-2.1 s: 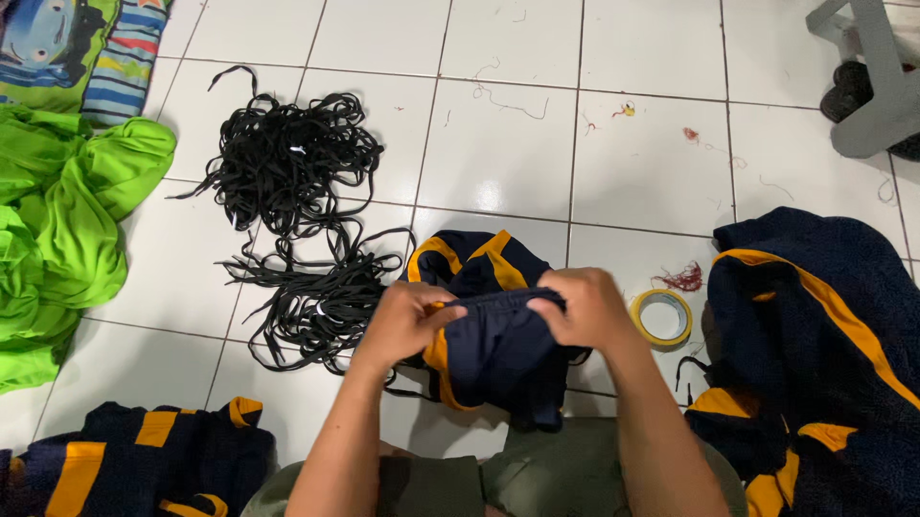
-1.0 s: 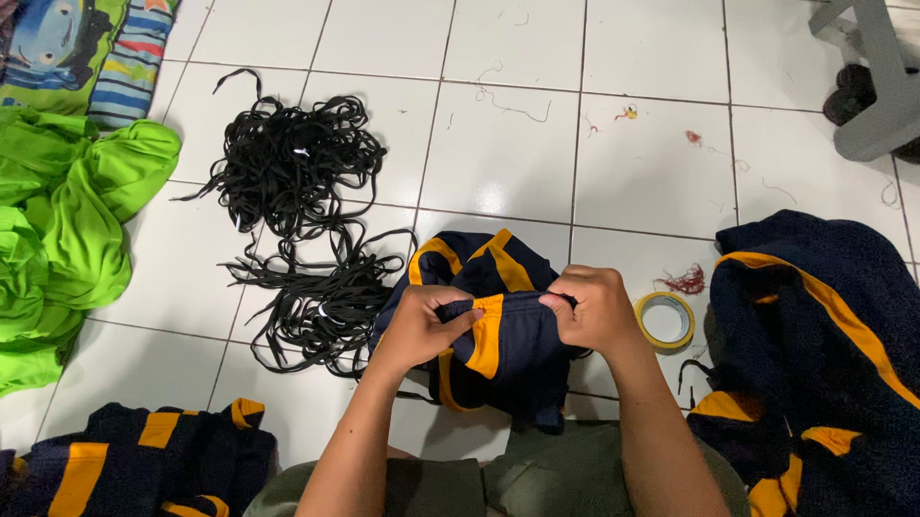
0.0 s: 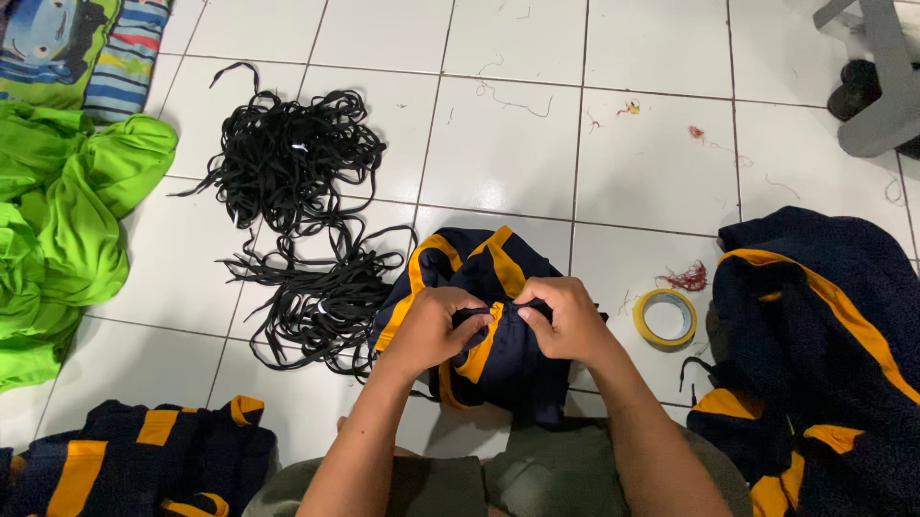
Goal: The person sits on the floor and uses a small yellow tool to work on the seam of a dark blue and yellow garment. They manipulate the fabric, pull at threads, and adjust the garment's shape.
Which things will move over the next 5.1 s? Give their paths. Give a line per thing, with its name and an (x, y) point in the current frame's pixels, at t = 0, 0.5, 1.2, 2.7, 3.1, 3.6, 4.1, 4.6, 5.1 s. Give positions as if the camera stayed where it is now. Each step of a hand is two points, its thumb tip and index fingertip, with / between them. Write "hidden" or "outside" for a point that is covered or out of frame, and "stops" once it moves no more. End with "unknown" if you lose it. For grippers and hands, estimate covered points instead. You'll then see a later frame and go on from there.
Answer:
left hand: (492, 313)/(490, 313) (467, 301)/(455, 302) (480, 303)/(446, 322) (487, 316)/(488, 319) (423, 284)/(425, 290) (493, 320)/(487, 295) (482, 303)/(470, 303) (480, 302)/(480, 302) (471, 300)/(471, 291)
right hand: (517, 305)/(521, 309) (546, 291)/(562, 275) (544, 286)/(557, 299) (517, 297)/(531, 316) (585, 274)/(617, 276) (528, 286)/(511, 285) (555, 279)/(566, 299) (549, 279)/(561, 300) (540, 284)/(538, 296)

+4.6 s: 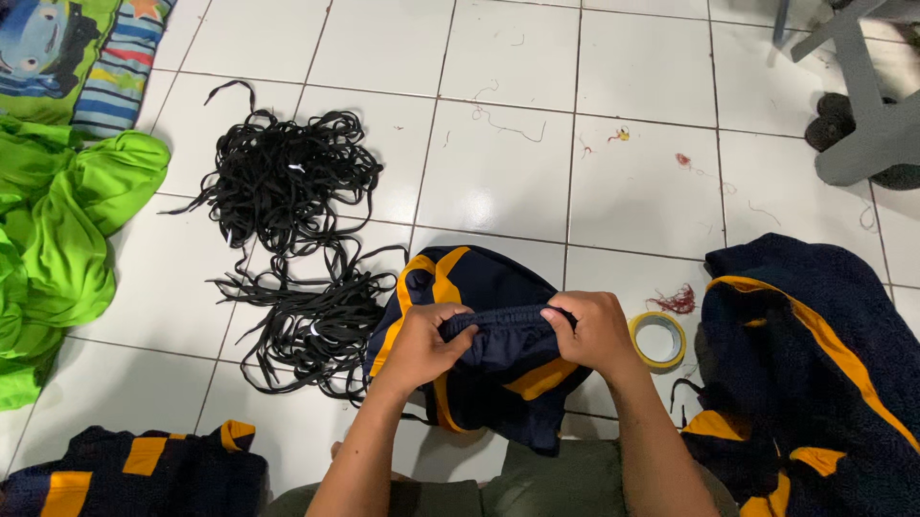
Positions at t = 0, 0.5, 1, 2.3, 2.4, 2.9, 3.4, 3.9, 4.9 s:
left hand: (478, 325)/(478, 325) (469, 323)/(469, 313) (480, 334)/(481, 326) (494, 370)/(455, 353) (484, 346)/(449, 346) (478, 326)/(480, 325) (476, 333)/(479, 337) (479, 333)/(470, 351) (443, 309)/(439, 328)
right hand: (545, 302)/(557, 323) (536, 307)/(534, 319) (520, 318)/(524, 325) (543, 311)/(546, 326) (552, 312)/(566, 321) (531, 316)/(559, 332) (528, 315)/(544, 334) (526, 315)/(529, 322) (550, 308)/(564, 311)

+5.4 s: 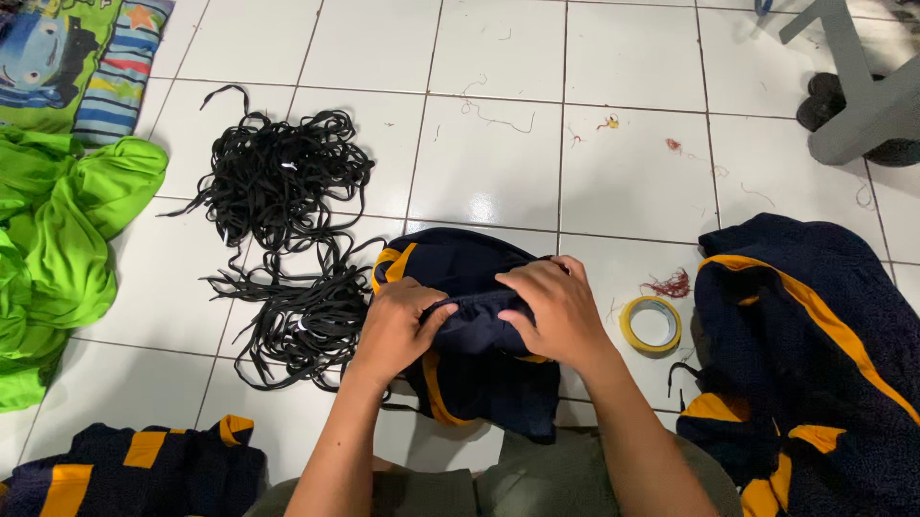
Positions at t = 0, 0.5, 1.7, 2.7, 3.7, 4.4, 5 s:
left hand: (451, 303)/(448, 312) (441, 285)/(434, 287) (454, 303)/(450, 299) (465, 307)/(458, 316) (462, 297)/(457, 311) (448, 332)/(442, 284) (483, 309)/(475, 274)
right hand: (497, 309)/(502, 281) (528, 254)/(534, 266) (521, 288)/(524, 304) (500, 292)/(503, 303) (494, 299)/(498, 292) (590, 279)/(597, 290) (553, 276)/(545, 277)

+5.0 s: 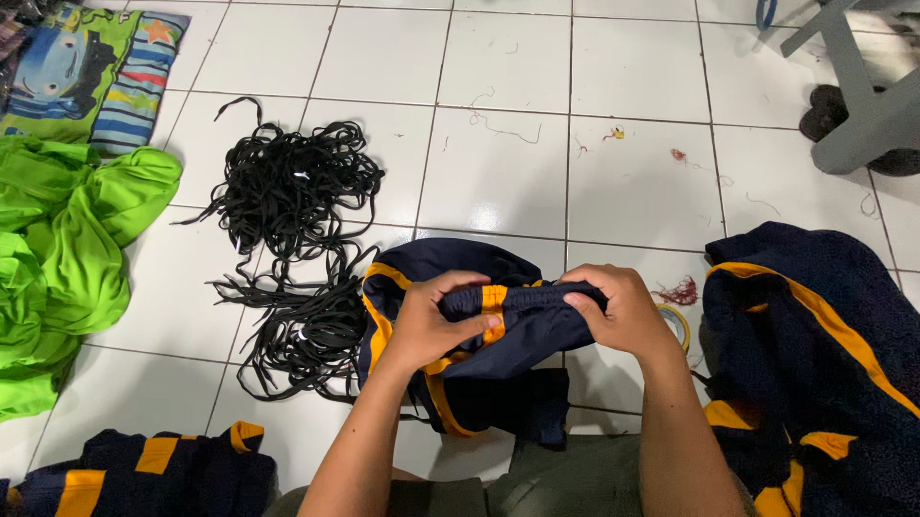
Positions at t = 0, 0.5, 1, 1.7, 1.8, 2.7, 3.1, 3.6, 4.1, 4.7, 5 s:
dark blue and yellow garment: (486, 335) (479, 336) (475, 335) (475, 335) (475, 335) (483, 330) (472, 337) (471, 339) (468, 342) stops
left hand: (498, 319)/(489, 284) (484, 299)/(482, 289) (486, 313)/(484, 301) (483, 309)/(482, 305) (471, 308)/(471, 308) (423, 294)/(414, 306) (472, 301)/(466, 305) (473, 311)/(468, 310) (468, 315)/(464, 314) (473, 313)/(472, 310) (482, 312)/(478, 307)
right hand: (566, 287)/(559, 287) (549, 296)/(539, 297) (530, 302)/(531, 310) (525, 303)/(530, 311) (529, 301)/(534, 307) (586, 282)/(612, 276) (513, 321)/(521, 267) (535, 290)/(551, 306) (534, 291)/(543, 308) (527, 295)/(540, 312) (522, 295)/(531, 310)

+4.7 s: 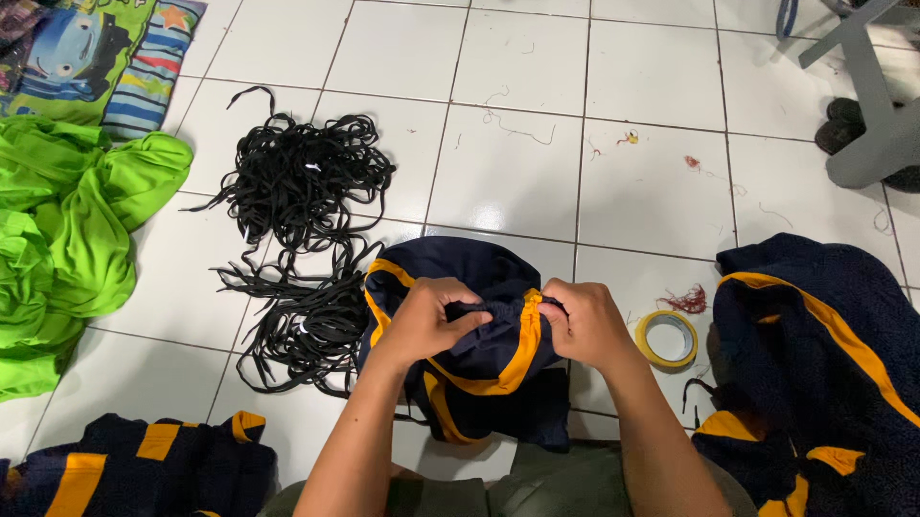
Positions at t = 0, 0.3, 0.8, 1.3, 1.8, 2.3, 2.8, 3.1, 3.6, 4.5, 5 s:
left hand: (487, 313)/(486, 310) (497, 313)/(493, 307) (487, 307)/(483, 319) (448, 286)/(444, 293) (519, 328)/(511, 302) (490, 316)/(460, 311) (501, 311)/(495, 306) (503, 309)/(505, 308) (511, 320)/(513, 308) (504, 310)/(508, 309) (513, 307)/(516, 309)
right hand: (541, 297)/(554, 315) (536, 297)/(544, 313) (527, 302)/(543, 314) (583, 282)/(610, 283) (533, 296)/(530, 301) (565, 289)/(606, 304) (556, 284)/(589, 307) (544, 289)/(572, 311) (533, 293)/(558, 312) (543, 310)/(548, 316) (530, 310)/(535, 324)

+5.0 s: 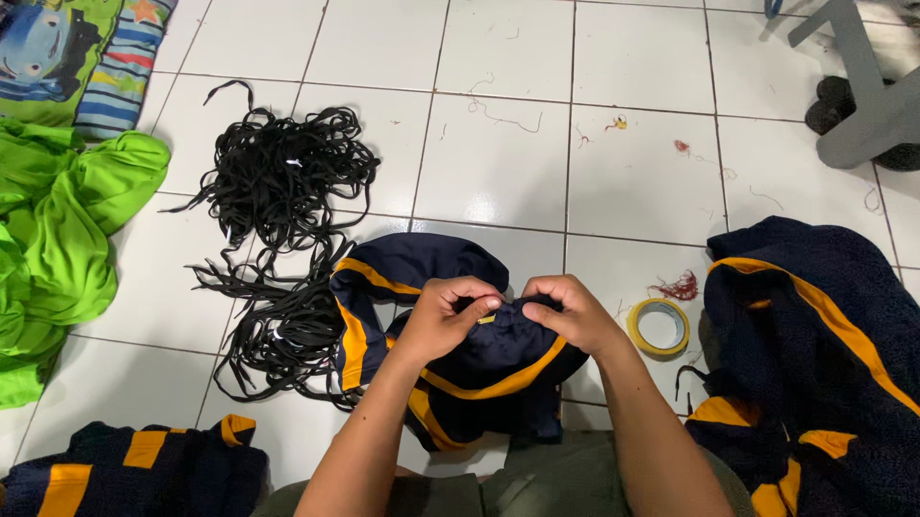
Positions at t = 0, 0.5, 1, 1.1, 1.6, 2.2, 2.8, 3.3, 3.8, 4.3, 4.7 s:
small yellow-tipped threading tool: (487, 319) (496, 283) (465, 272) (464, 271) (441, 260) (410, 263) (395, 260) (456, 286) (402, 281) (365, 277) hidden
black drawstring: hidden hidden hidden hidden hidden (476, 266) (444, 295) (475, 284) (452, 281) (448, 276) hidden
left hand: (499, 301)/(503, 303) (483, 284)/(485, 281) (455, 268)/(454, 273) (451, 267)/(450, 273) (420, 253)/(427, 261) (394, 256)/(400, 262) (407, 251)/(402, 255) (471, 282)/(466, 282) (425, 275)/(416, 289) (382, 275)/(378, 275) (465, 288)/(461, 267)
right hand: (517, 303)/(523, 317) (541, 284)/(542, 292) (539, 279)/(541, 287) (541, 279)/(543, 286) (541, 279)/(543, 284) (565, 283)/(563, 283) (545, 286)/(548, 285) (544, 281)/(547, 282) (549, 287)/(556, 288) (585, 282)/(589, 283) (563, 288)/(563, 291)

